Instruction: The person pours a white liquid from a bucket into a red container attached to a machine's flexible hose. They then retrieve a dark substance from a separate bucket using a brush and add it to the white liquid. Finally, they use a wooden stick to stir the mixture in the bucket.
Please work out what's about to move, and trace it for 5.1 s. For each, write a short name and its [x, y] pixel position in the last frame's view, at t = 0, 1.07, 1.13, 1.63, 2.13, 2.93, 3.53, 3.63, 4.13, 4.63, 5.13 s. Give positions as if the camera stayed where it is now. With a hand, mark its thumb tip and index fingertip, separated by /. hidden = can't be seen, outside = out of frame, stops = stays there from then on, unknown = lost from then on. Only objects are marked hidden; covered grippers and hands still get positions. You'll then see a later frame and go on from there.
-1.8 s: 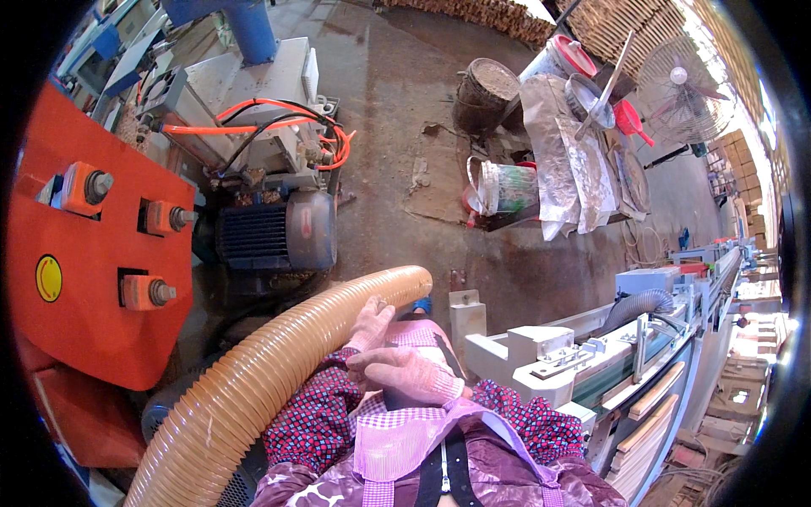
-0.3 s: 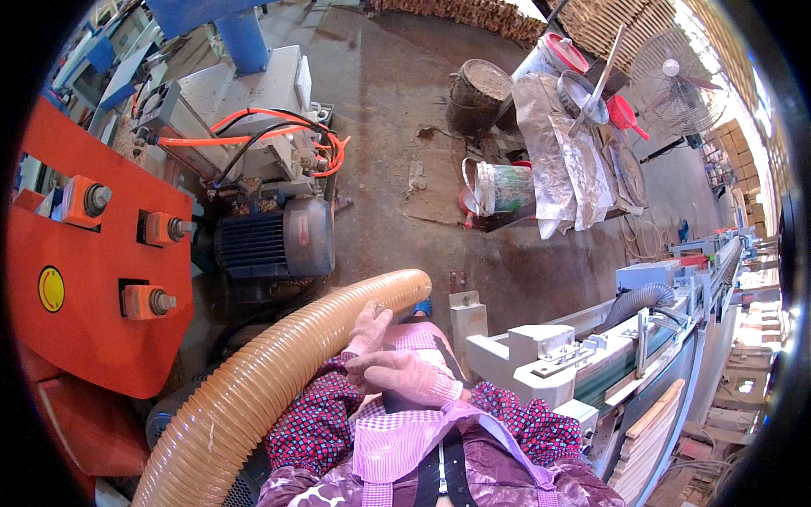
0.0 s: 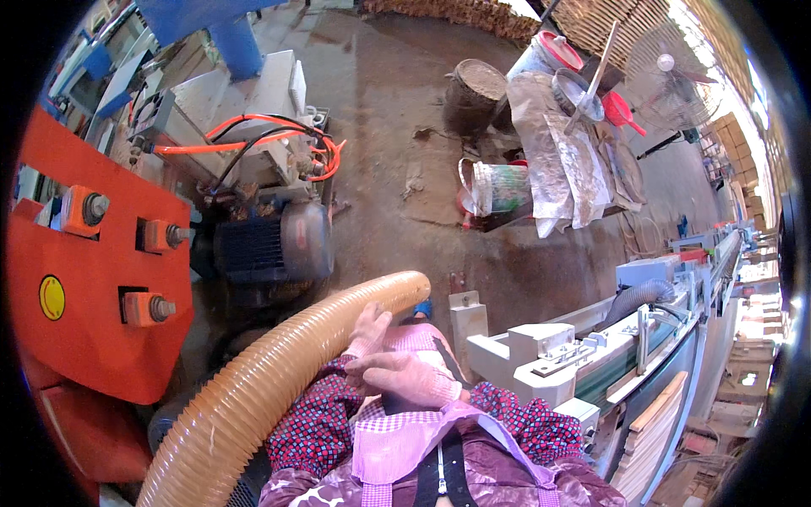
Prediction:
wooden-handled brush: [573, 119] [573, 119] [573, 119] [573, 119] [573, 119] [575, 115] [577, 113] [554, 106] [436, 177] [437, 193] [438, 210]
left hand: [388, 320]/[379, 304] [380, 315]/[374, 315] [366, 309]/[364, 308] [368, 292]/[366, 293] [390, 188]/[391, 190] [522, 169]/[515, 175] [493, 177]/[488, 184] [492, 173]/[487, 179] [443, 173]/[456, 177] [446, 186]/[447, 193] [446, 203]/[443, 209]
right hand: [375, 381]/[354, 370] [420, 298]/[405, 288] [421, 283]/[406, 274] [491, 203]/[480, 198] [572, 150]/[576, 156] [589, 131]/[589, 132] [581, 108]/[583, 106] [561, 96]/[560, 96] [447, 173]/[451, 181] [479, 181]/[493, 172] [479, 188]/[495, 170]

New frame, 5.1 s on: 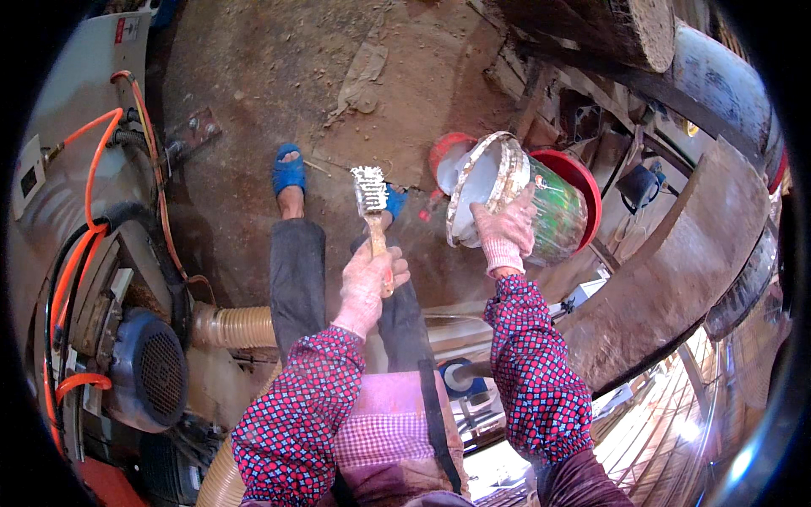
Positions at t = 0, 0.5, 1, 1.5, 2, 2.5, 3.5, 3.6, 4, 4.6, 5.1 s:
white bucket with green label: [516, 195] [510, 201] [523, 210] [523, 209] [521, 206] [518, 204] [523, 206] [524, 206] [537, 207] [406, 111] [411, 106]
wooden-handled brush: [375, 222] [383, 221] [435, 218] [451, 213] [458, 186] [456, 182] [448, 219] [448, 225] [383, 228] [198, 215] [411, 129]
left hand: [389, 253]/[381, 237] [394, 255]/[390, 241] [437, 241]/[436, 239] [450, 224]/[443, 230] [450, 210]/[446, 203] [440, 206]/[439, 190] [433, 246]/[432, 230] [433, 253]/[432, 239] [393, 258]/[385, 251] [235, 307]/[224, 252] [482, 246]/[427, 169]
right hand: [481, 209]/[536, 187] [520, 221]/[555, 196] [554, 243]/[575, 217] [556, 248]/[574, 219] [551, 247]/[572, 217] [548, 236]/[571, 209] [543, 234]/[569, 208] [543, 233]/[569, 206] [543, 234]/[568, 210] [422, 148]/[444, 117] [421, 149]/[415, 142]

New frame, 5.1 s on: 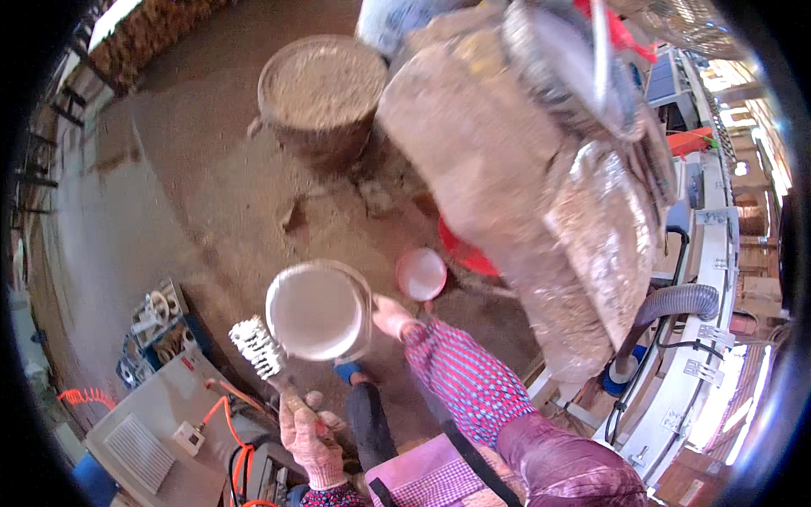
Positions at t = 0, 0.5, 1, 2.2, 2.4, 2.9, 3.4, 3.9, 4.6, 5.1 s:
white bucket with green label: [317, 311] [295, 319] stops
wooden-handled brush: [275, 373] [595, 80] [598, 110] hidden hidden hidden hidden hidden hidden hidden
red plastic scoop: [421, 274] hidden hidden [406, 275] [412, 276] [377, 316] [371, 501] outside outside outside
left hand: [295, 412]/[281, 389] [572, 156]/[581, 98] [592, 171]/[588, 126] [413, 450]/[381, 440] [411, 445]/[383, 440] [426, 461]/[411, 455] outside outside outside outside
right hand: [360, 310]/[359, 306] [447, 371]/[439, 363] [456, 372]/[446, 362] [407, 312]/[411, 314] [414, 322]/[416, 321] [445, 355]/[450, 350] [424, 495]/[427, 482] outside outside outside

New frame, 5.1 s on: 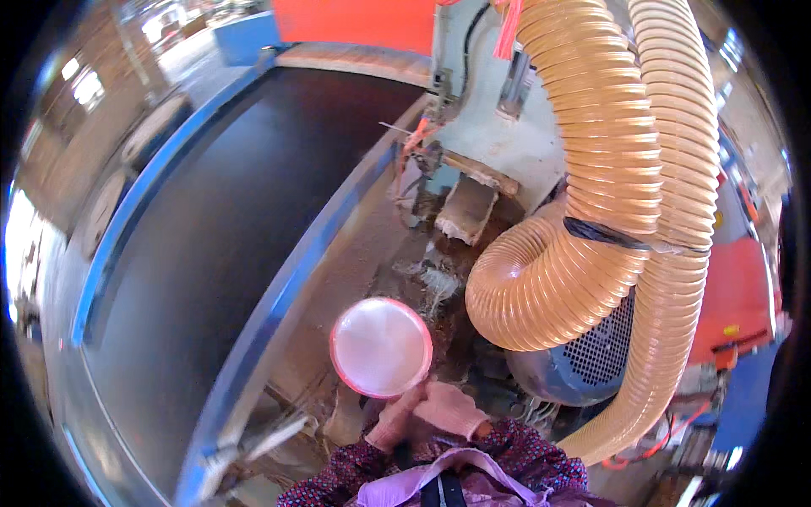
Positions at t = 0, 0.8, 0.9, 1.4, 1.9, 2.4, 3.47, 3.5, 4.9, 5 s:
red plastic scoop: [380, 347] [436, 149] [450, 147] [482, 134] [485, 139] [486, 146] [501, 161] [504, 163] [510, 201] [510, 201]
left hand: [421, 400]/[423, 383] [429, 246]/[438, 248] [436, 239]/[443, 243] [434, 215]/[434, 228] [435, 218]/[431, 229] [440, 221]/[440, 232] [452, 226]/[438, 231] [456, 228]/[441, 231] [442, 261]/[450, 263] [418, 280]/[424, 285]
right hand: [411, 404]/[417, 392] [417, 256]/[416, 265] [422, 252]/[423, 254] [427, 227]/[420, 228] [420, 230]/[417, 228] [420, 238]/[414, 238] [433, 238]/[444, 233] [435, 240]/[446, 234] [414, 395]/[427, 384] [418, 393]/[425, 388]

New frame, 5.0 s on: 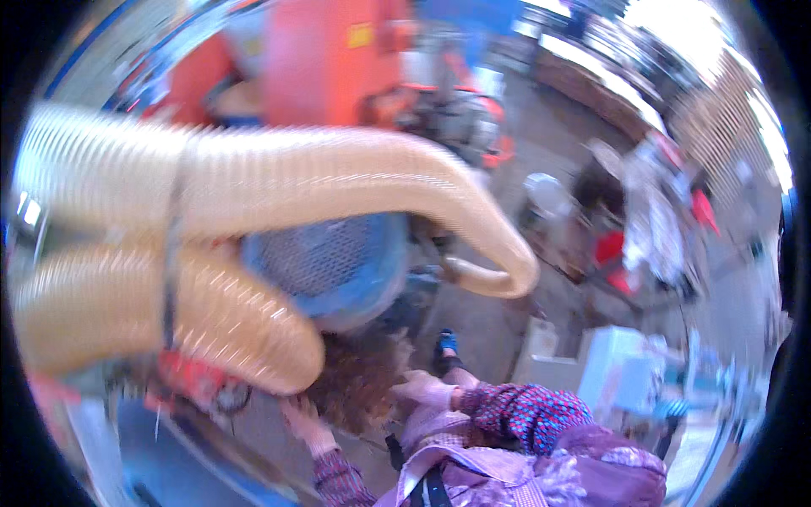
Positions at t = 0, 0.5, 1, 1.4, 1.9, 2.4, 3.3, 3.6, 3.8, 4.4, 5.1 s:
white bucket with green label: [546, 203] [546, 203] [546, 203] [546, 203] [546, 203] [544, 191] [588, 99] [599, 86] [604, 89] [636, 108] [650, 113]
red bucket lid: hidden [674, 152] [674, 152] [674, 152] [674, 152] [674, 152] [674, 152] [674, 152] [674, 152] [674, 153] [686, 137]
left hand: [294, 398]/[301, 387] [486, 330]/[477, 322] [576, 236]/[576, 246] [579, 199]/[581, 222] [574, 221]/[560, 227] [541, 219]/[535, 219] [572, 108]/[571, 110] [585, 91]/[583, 91] [589, 90]/[587, 88] [620, 107]/[621, 105] [639, 116]/[637, 115]
right hand: [407, 395]/[403, 385] [475, 306]/[475, 304] [584, 258]/[581, 259] [596, 263]/[593, 264] [594, 262]/[587, 270] [601, 248]/[595, 257] [609, 157]/[607, 165] [604, 143]/[601, 149] [604, 139]/[601, 142] [674, 148]/[677, 159] [688, 134]/[689, 140]

